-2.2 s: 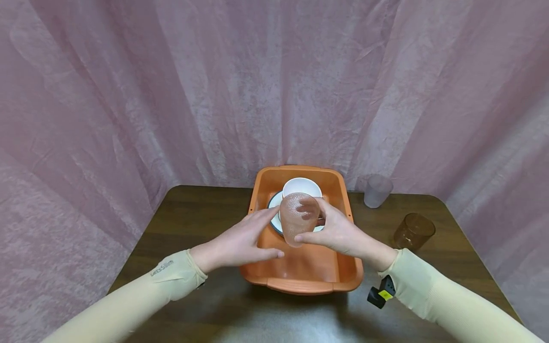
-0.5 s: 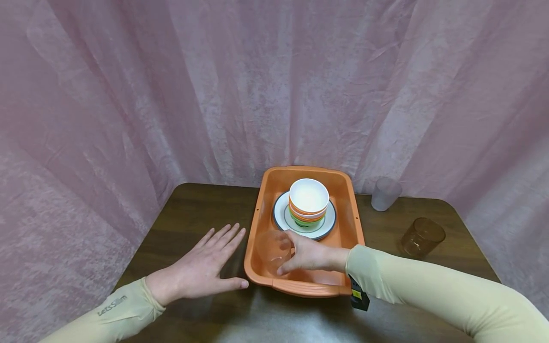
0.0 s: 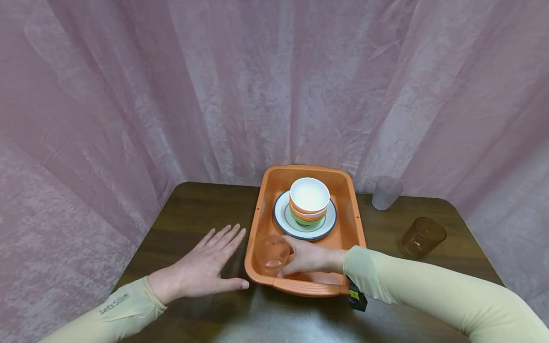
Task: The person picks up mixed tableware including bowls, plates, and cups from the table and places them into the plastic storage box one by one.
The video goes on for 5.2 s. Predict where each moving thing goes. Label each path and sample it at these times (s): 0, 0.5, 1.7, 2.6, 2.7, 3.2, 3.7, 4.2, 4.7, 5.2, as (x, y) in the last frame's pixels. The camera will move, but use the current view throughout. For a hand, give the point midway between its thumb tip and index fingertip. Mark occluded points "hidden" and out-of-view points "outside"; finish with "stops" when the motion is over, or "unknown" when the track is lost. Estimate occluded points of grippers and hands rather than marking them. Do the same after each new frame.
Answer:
right hand: (272, 257) (279, 255) (333, 245) (370, 256) (373, 256) (396, 263) (426, 268) (430, 246) (416, 245) (414, 242)

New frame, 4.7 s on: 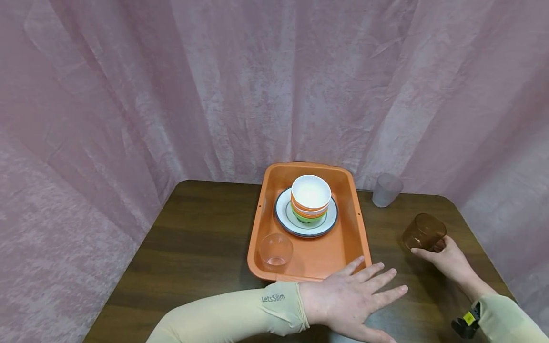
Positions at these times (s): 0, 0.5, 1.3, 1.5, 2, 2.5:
brown translucent cup: (424, 233) (422, 233) (422, 232) (423, 230) (425, 221) hidden
right hand: (417, 242) (414, 239) (408, 239) (408, 238) (411, 225) unknown

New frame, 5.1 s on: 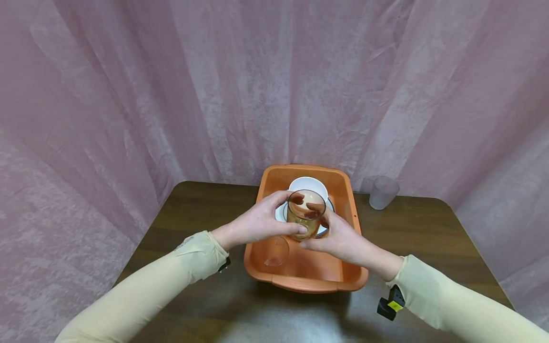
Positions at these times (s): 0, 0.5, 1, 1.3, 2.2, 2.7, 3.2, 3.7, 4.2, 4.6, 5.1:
brown translucent cup: (305, 214) (305, 218) (322, 236) (332, 247) (335, 258) (331, 262) stops
left hand: (302, 213) (303, 218) (319, 237) (324, 247) (324, 265) (324, 252) (329, 237) (347, 242) (347, 242) (358, 238) unknown
right hand: (300, 225) (340, 228) (364, 231) (368, 231) (368, 235) (368, 236) (374, 232) (378, 223) (375, 229) (384, 223) unknown

